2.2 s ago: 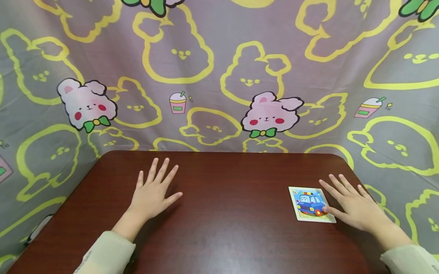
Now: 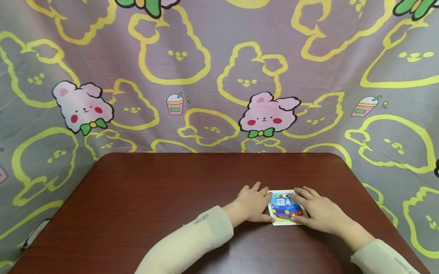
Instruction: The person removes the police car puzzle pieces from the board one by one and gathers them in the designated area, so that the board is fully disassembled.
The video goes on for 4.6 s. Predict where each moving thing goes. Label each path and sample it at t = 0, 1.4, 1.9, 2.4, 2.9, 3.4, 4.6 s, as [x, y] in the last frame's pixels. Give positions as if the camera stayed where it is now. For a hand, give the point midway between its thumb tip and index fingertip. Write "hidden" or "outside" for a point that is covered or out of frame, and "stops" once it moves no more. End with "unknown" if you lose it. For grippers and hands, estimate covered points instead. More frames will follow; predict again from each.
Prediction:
police car puzzle board: [287, 208] [254, 211] [241, 214] [230, 216] stops
left hand: [273, 208] [240, 211] [227, 214] [216, 215] [214, 209] stops
right hand: [289, 207] [260, 211] [249, 215] [239, 217] [231, 209] [221, 209] [221, 209]

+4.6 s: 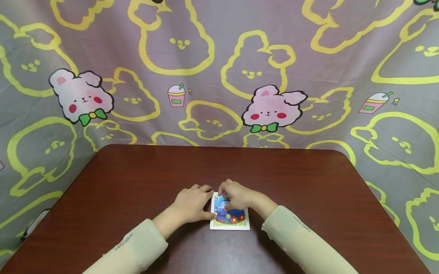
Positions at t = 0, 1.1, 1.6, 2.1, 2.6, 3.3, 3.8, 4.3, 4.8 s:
blue puzzle piece with yellow corner: [219, 199] [219, 198] [221, 198] [223, 199] [223, 198] [236, 191] [257, 188] [267, 190] [265, 191]
right hand: [221, 204] [223, 198] [219, 201] [219, 203] [221, 199] [235, 189] [254, 185] [264, 188] [264, 188]

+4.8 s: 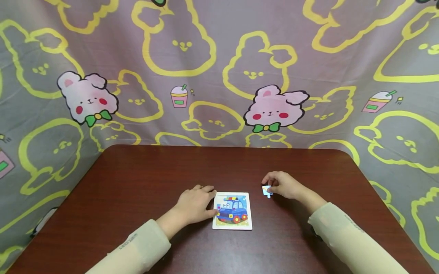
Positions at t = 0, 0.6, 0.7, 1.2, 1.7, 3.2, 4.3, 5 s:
left hand: [217, 202] [217, 205] [217, 207] [217, 211] stops
right hand: [266, 187] [255, 187] [249, 190] [230, 201] [228, 204] [229, 203] [229, 202] [234, 198]

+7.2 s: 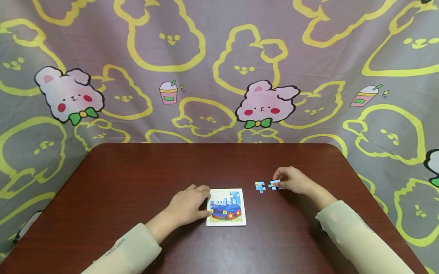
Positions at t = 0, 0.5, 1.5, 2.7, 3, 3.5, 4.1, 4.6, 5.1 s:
sky-blue corner puzzle piece: [236, 196] [236, 196] [236, 196] [234, 195] [234, 195] [240, 194] [255, 194] [270, 191] [284, 186]
right hand: [276, 184] [277, 180] [232, 202] [231, 198] [232, 195] [238, 193] [253, 193] [268, 190] [283, 185]

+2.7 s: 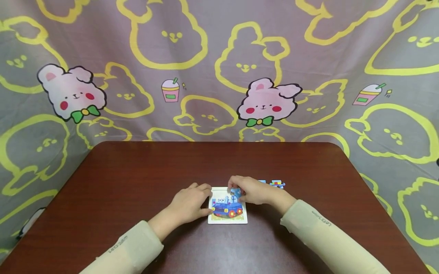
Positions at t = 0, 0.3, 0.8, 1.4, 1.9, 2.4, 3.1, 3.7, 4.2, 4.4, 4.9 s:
sky-blue corner puzzle piece: [235, 193] [236, 193] [241, 192] [257, 193] [272, 189] [286, 184] [293, 184] stops
right hand: [233, 197] [233, 194] [239, 192] [254, 192] [270, 188] [284, 183] [291, 182] [291, 181] [283, 179] [263, 182] [227, 197]

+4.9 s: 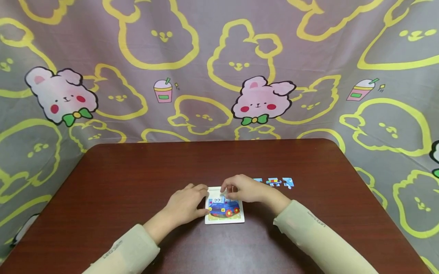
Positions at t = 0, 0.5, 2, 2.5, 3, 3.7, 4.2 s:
blue and purple puzzle piece with headlight: [213, 204] [213, 204] [214, 204] [219, 202] [233, 198] [255, 194] [262, 195]
right hand: [223, 196] [219, 203] [218, 202] [223, 198] [237, 195] [258, 192] [266, 193]

